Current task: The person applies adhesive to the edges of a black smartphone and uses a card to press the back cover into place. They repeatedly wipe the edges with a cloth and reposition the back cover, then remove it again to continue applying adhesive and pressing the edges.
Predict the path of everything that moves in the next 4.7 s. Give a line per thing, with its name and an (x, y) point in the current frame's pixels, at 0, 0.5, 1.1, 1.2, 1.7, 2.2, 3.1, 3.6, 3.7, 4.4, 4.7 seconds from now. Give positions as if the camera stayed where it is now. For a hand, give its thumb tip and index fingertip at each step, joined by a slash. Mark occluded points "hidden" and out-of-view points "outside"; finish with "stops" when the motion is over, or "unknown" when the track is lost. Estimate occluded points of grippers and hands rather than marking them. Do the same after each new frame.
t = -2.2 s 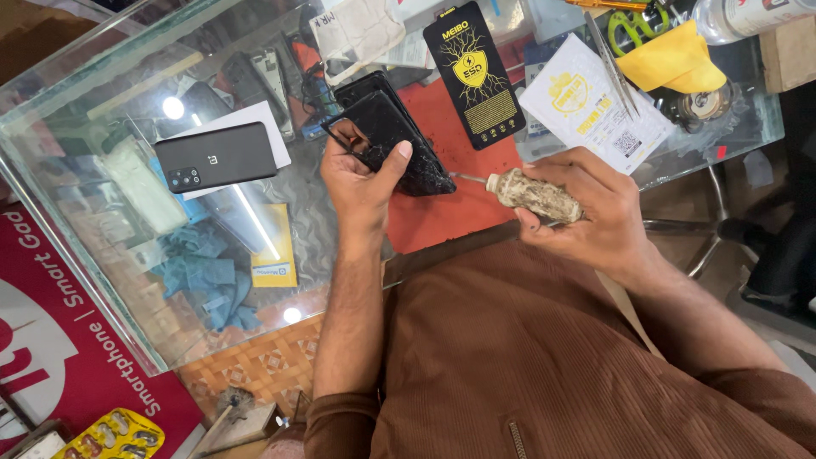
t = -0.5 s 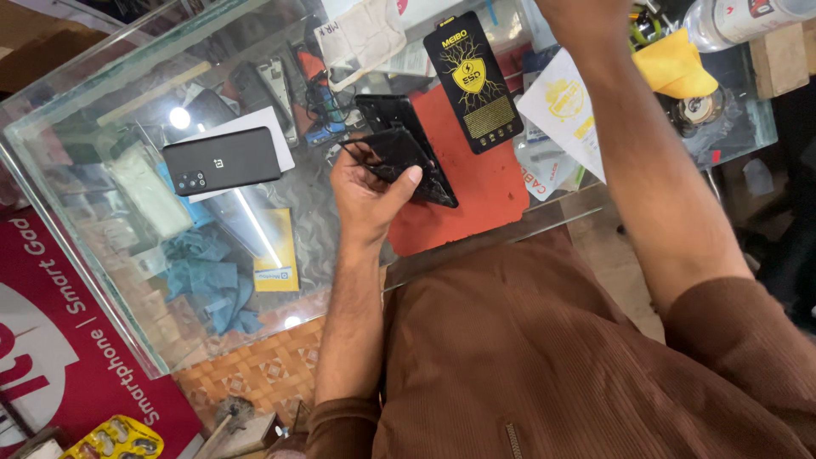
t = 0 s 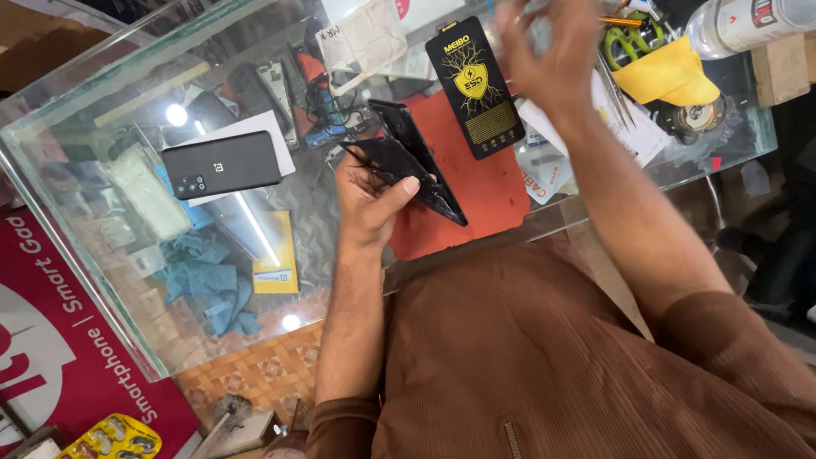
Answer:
black smartphone body with exposed internals: (420, 156) (438, 156) (436, 147) (436, 148) (437, 149) (435, 145) (467, 97) (481, 102) (484, 102) (491, 106) (496, 106)
cracked black phone back cover: (400, 171) (418, 171) (414, 162) (415, 162) (414, 166) (413, 169) (435, 268) (468, 292) (464, 292) (454, 295) (454, 298)
left hand: (413, 181)/(393, 153) (432, 187)/(407, 144) (448, 186)/(405, 128) (447, 186)/(410, 130) (447, 188)/(410, 130) (446, 189)/(408, 138) (455, 273)/(422, 256) (484, 296)/(461, 296) (486, 293)/(456, 296) (503, 294)/(443, 305) (486, 299)/(446, 311)
right hand: (515, 16)/outside (457, 181)/(423, 135) (452, 170)/(425, 122) (452, 169)/(423, 124) (452, 169)/(423, 127) (451, 165)/(422, 125) (507, 85)/(442, 67) (531, 89)/(447, 69) (536, 90)/(449, 65) (548, 98)/(466, 61) (550, 103)/(470, 53)

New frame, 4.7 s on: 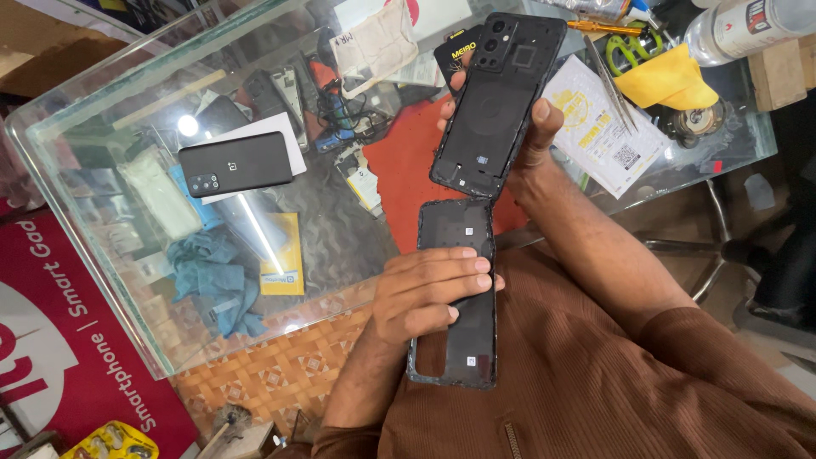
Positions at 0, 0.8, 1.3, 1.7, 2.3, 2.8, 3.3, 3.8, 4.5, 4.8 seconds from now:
black smartphone body with exposed internals: (496, 107) (518, 99) (517, 124) (526, 126) (430, 182) (413, 197) (416, 188) (430, 201) stops
cracked black phone back cover: (454, 293) (401, 314) (323, 126) (352, 96) stops
left hand: (485, 294)/(446, 304) (419, 295)/(372, 294) (262, 148)/(278, 113) (327, 173)/(302, 156) (374, 217)/(407, 166) (310, 259)/(390, 162) (316, 265)/(396, 167) (326, 247)/(408, 165) (373, 299)/(410, 189) (360, 280)/(406, 183)
right hand: (548, 104)/(471, 56) (561, 108)/(494, 50) (575, 122)/(486, 82) (582, 122)/(495, 87) (467, 152)/(444, 168) (530, 158)/(480, 163) (519, 189)/(496, 185) (510, 206)/(499, 199) (482, 203)/(492, 195) (482, 207)/(489, 192)

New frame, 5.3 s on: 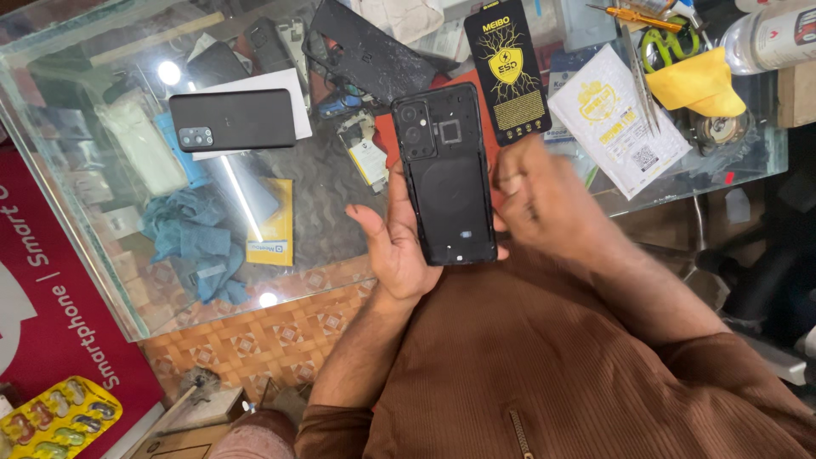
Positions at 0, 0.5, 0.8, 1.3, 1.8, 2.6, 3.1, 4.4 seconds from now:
black smartphone body with exposed internals: (445, 175) (432, 168) (436, 175) (450, 178) (439, 177) (459, 186) (462, 191) (391, 194)
cracked black phone back cover: (371, 54) (371, 54) (371, 54) (371, 54) (371, 54) (371, 54) (371, 54) outside
left hand: (343, 211)/(420, 143) (329, 211)/(405, 134) (339, 236)/(400, 148) (362, 255)/(417, 155) (365, 250)/(400, 155) (353, 222)/(432, 150) (378, 245)/(442, 161) (306, 242)/(368, 167)
right hand: (513, 181)/(515, 169) (522, 191)/(525, 153) (496, 213)/(501, 195) (492, 196)/(508, 184) (492, 193)/(504, 182) (537, 160)/(533, 176) (506, 174)/(512, 170) (445, 29)/outside

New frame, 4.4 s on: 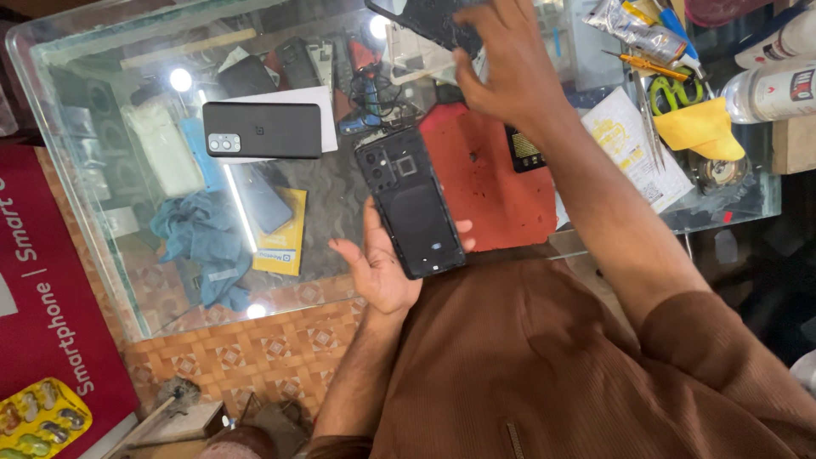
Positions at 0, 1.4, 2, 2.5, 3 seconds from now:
black smartphone body with exposed internals: (412, 203) (472, 186) (469, 178) (462, 179) (460, 194)
cracked black phone back cover: (431, 15) hidden hidden (450, 27) (450, 27)
left hand: (329, 242)/(391, 177) (385, 205)/(491, 156) (391, 221)/(461, 149) (388, 205)/(461, 145) (416, 185)/(478, 153)
right hand: (471, 59)/(468, 28) (530, 262)/(538, 248) (491, 268)/(517, 241) (520, 225)/(538, 193) (503, 234)/(501, 219)

